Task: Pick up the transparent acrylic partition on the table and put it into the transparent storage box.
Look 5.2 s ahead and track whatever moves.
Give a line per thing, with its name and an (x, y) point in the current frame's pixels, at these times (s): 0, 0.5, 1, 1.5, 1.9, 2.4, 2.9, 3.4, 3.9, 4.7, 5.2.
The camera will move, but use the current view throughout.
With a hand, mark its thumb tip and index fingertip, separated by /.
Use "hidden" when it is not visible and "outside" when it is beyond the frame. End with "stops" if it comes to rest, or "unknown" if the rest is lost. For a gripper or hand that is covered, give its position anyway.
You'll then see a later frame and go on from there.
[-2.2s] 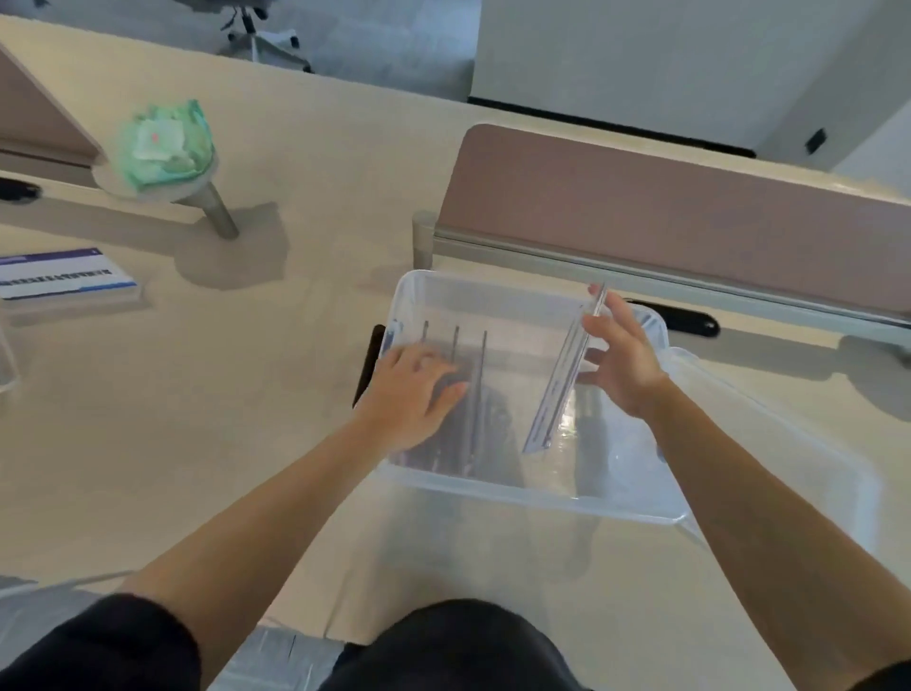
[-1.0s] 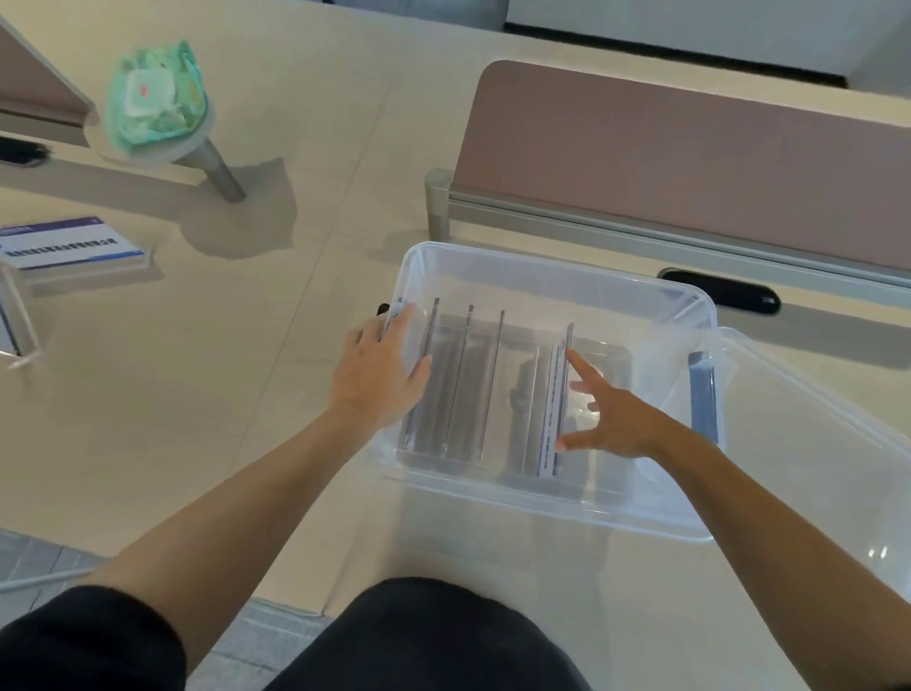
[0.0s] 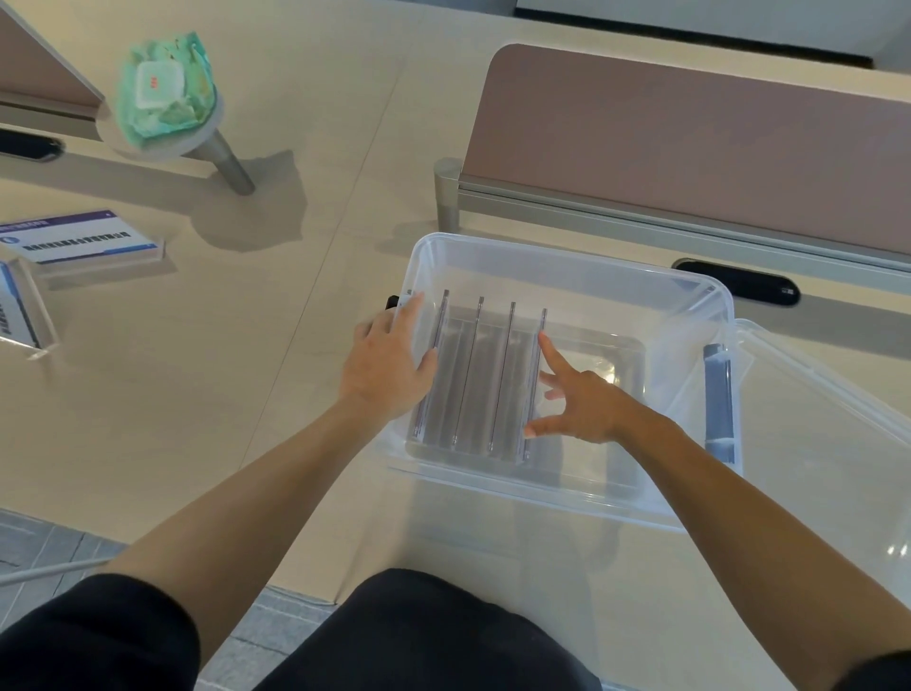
clear acrylic partition with printed label: (78, 239) (78, 239) (78, 239) (78, 239) (78, 239) (78, 239) (80, 238) (113, 255) (148, 240) (161, 266) (217, 357)
left hand: (431, 347)/(412, 292) (431, 348)/(413, 291) (435, 350)/(415, 292) (256, 414)/(255, 390) (1, 448)/(10, 427) outside (1, 256)/outside (31, 268)/(43, 249) (88, 279)/(78, 284) (97, 409)/(8, 264) (166, 557)/(128, 409)
right hand: (518, 428)/(536, 331) (518, 426)/(537, 331) (521, 416)/(538, 330) (338, 374)/(353, 352) (97, 384)/(132, 355) (80, 268)/(109, 249) (73, 232)/(86, 203) (104, 219)/(106, 221) (102, 175)/(164, 151) (27, 230)/(94, 187) (29, 274)/(153, 195)

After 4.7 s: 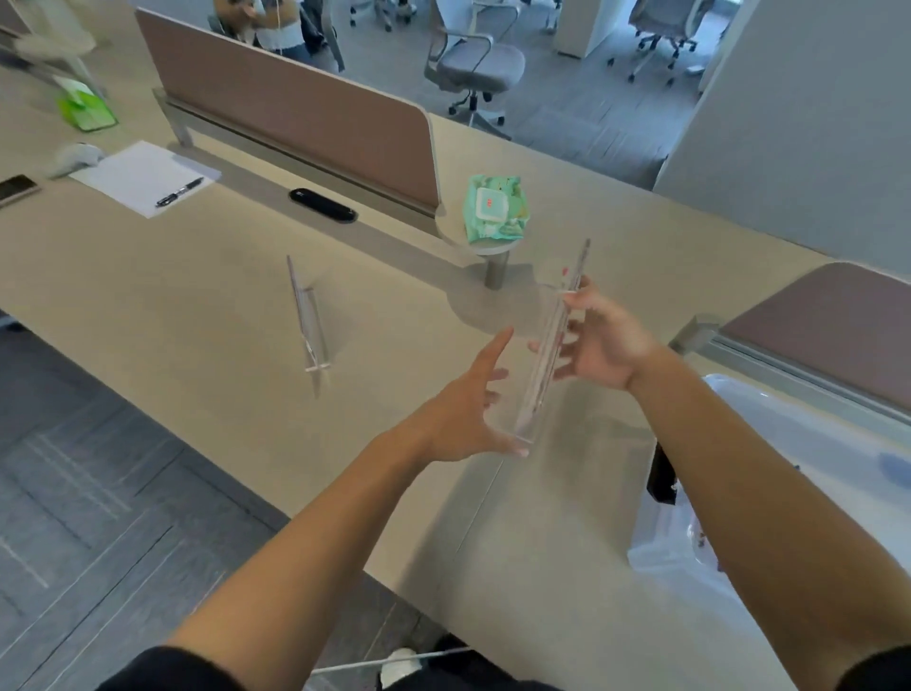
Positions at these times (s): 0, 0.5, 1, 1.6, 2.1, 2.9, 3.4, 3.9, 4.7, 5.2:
clear acrylic partition with printed label: (552, 346) (714, 455) outside outside (848, 557) (854, 578) (841, 565) stops
left hand: (537, 451)/(515, 326) (660, 607)/(698, 473) outside (743, 492)/(724, 426) (739, 489)/(726, 416) (731, 487)/(723, 422) (731, 486)/(721, 424) (828, 593)/(828, 524) (828, 624)/(816, 533) (824, 623)/(815, 534)
right hand: (556, 310)/(545, 283) (771, 376)/(748, 330) outside outside (856, 516)/(848, 485) (859, 586)/(859, 524) (839, 570)/(845, 510) (836, 563)/(844, 509) stops

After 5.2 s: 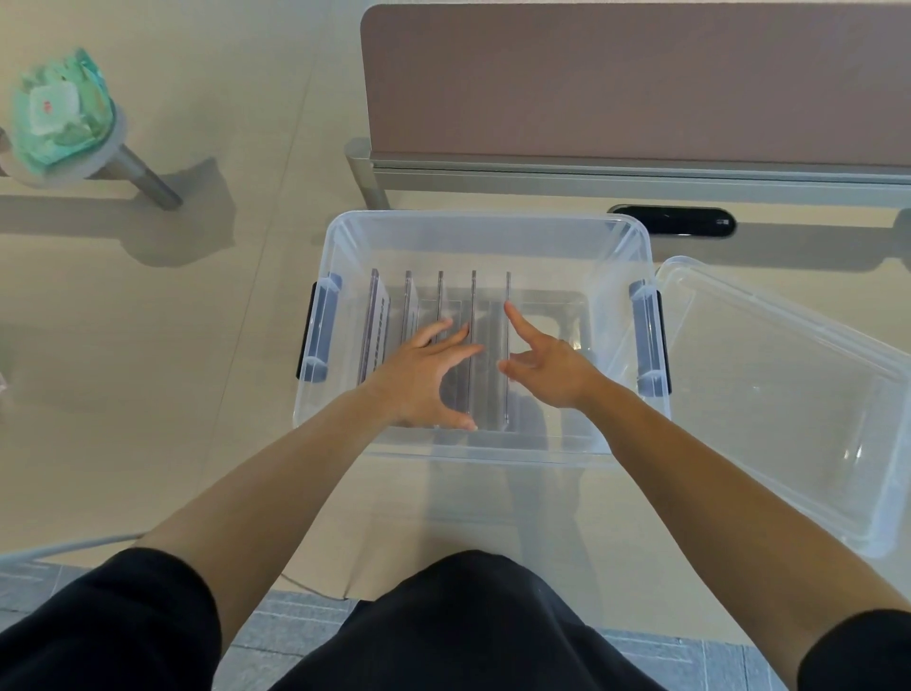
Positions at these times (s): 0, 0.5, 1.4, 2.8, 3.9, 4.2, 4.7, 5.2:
clear acrylic partition with printed label: outside outside outside outside outside outside outside (44, 316)
left hand: (480, 422)/(481, 338) (480, 422)/(482, 341) (282, 369)/(289, 368) outside outside outside outside (6, 474)/outside
right hand: (495, 356)/(505, 297) (498, 355)/(507, 296) (405, 328)/(419, 335) outside outside outside outside outside

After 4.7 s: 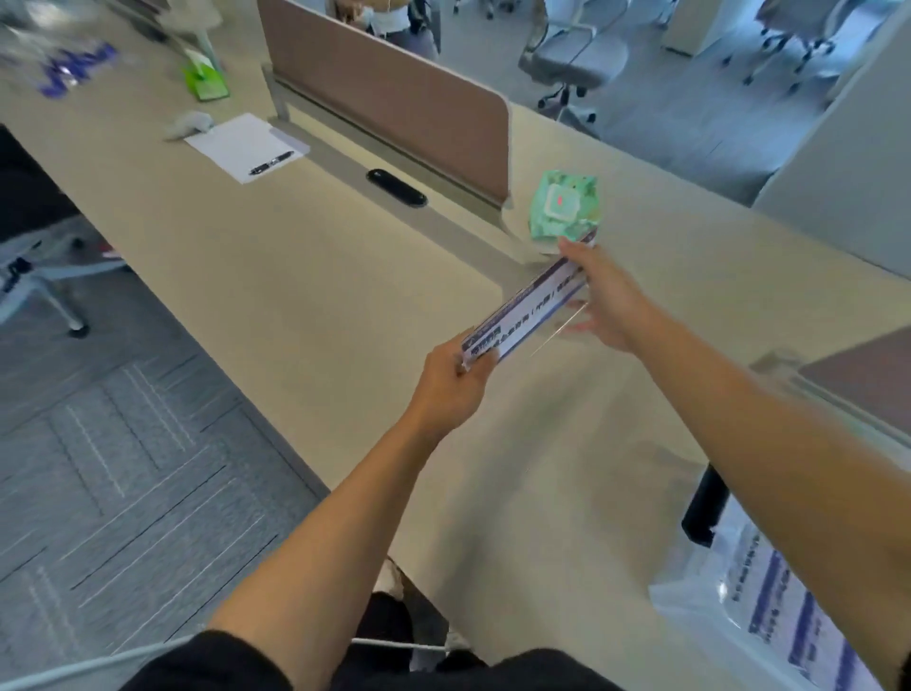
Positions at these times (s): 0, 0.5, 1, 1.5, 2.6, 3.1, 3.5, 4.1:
clear acrylic partition with printed label: (530, 303) (691, 419) outside outside outside outside outside outside
left hand: (491, 350)/(505, 347) (619, 523)/(664, 456) outside/(883, 615) outside (792, 530)/(774, 467) (785, 536)/(787, 474) (777, 531)/(781, 466) (771, 524)/(771, 452)
right hand: (550, 244)/(558, 261) (734, 344)/(741, 345) outside outside outside outside outside outside

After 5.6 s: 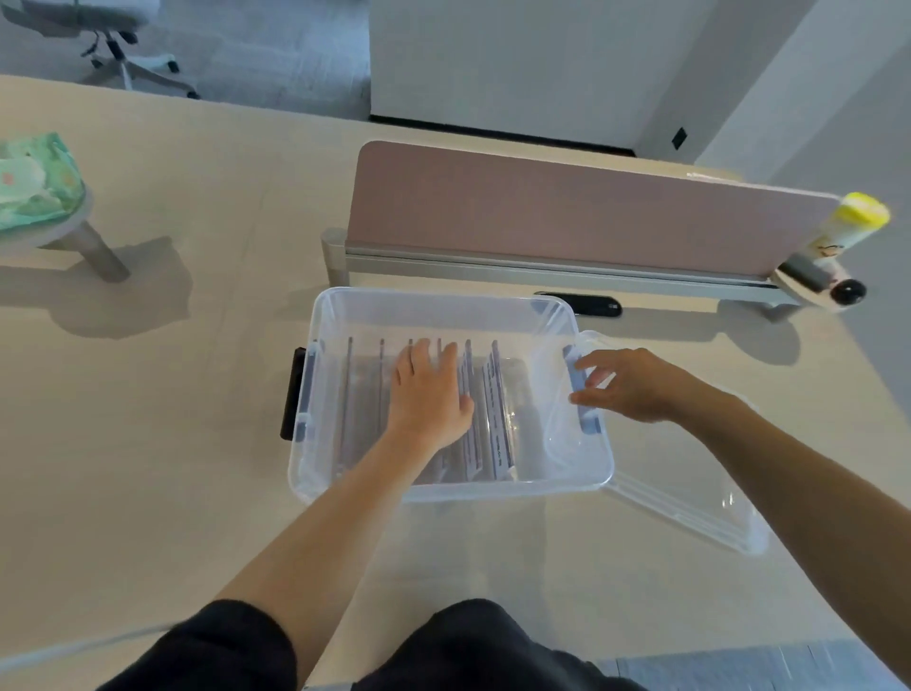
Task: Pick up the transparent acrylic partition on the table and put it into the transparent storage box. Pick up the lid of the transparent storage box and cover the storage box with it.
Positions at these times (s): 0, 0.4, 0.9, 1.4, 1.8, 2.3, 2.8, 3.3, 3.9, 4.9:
transparent storage box lid: (676, 449) (676, 449) (682, 440) (666, 440) (736, 382) (821, 406) (805, 486) (826, 497) (713, 410) (460, 401)
left hand: (468, 390)/(449, 339) (621, 404)/(610, 360) (645, 406)/(615, 367) (625, 398)/(585, 364) (679, 319)/(642, 320) (753, 342)/(713, 339) (729, 465)/(701, 442) (747, 504)/(721, 477) (616, 497)/(591, 473) (361, 504)/(342, 486)
right hand: (569, 395)/(572, 368) (696, 438)/(699, 407) (747, 462)/(766, 428) (732, 442)/(772, 436) (835, 362)/(827, 388) outside (910, 562)/(896, 524) outside (803, 474)/(796, 446) (559, 492)/(558, 474)

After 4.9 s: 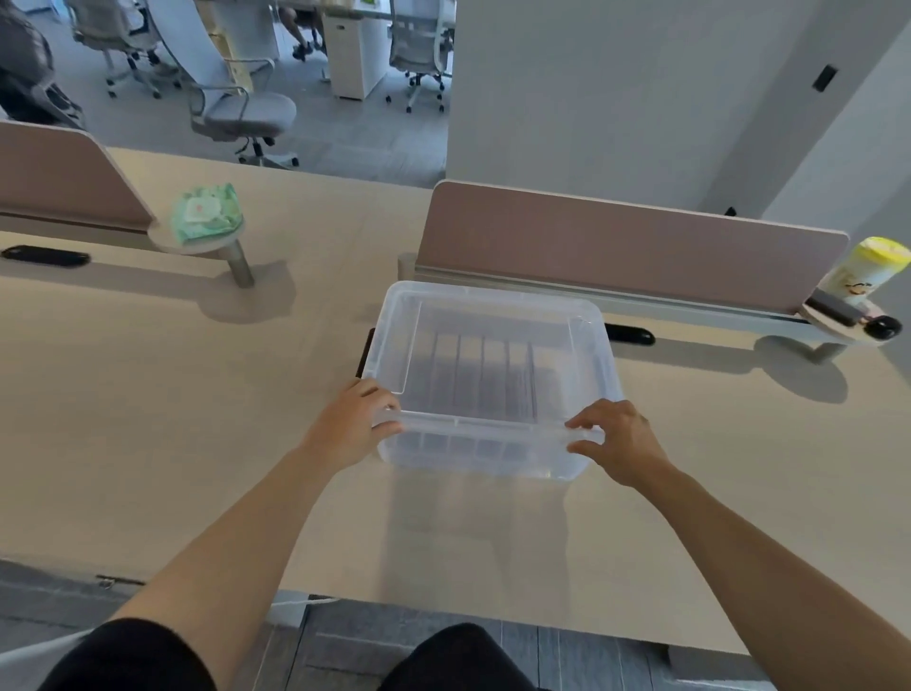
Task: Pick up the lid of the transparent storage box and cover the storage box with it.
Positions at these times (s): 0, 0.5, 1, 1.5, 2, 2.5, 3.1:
left hand: (405, 423)/(392, 416) (426, 401)/(412, 394) (457, 369)/(444, 349) (497, 357)/(485, 320) (465, 332)/(452, 309) (420, 323)/(369, 355) (427, 315)/(375, 335)
right hand: (569, 447)/(569, 432) (565, 443)/(568, 412) (554, 363)/(564, 350) (512, 362)/(519, 327) (544, 342)/(550, 316) (586, 350)/(600, 381) (557, 339)/(585, 360)

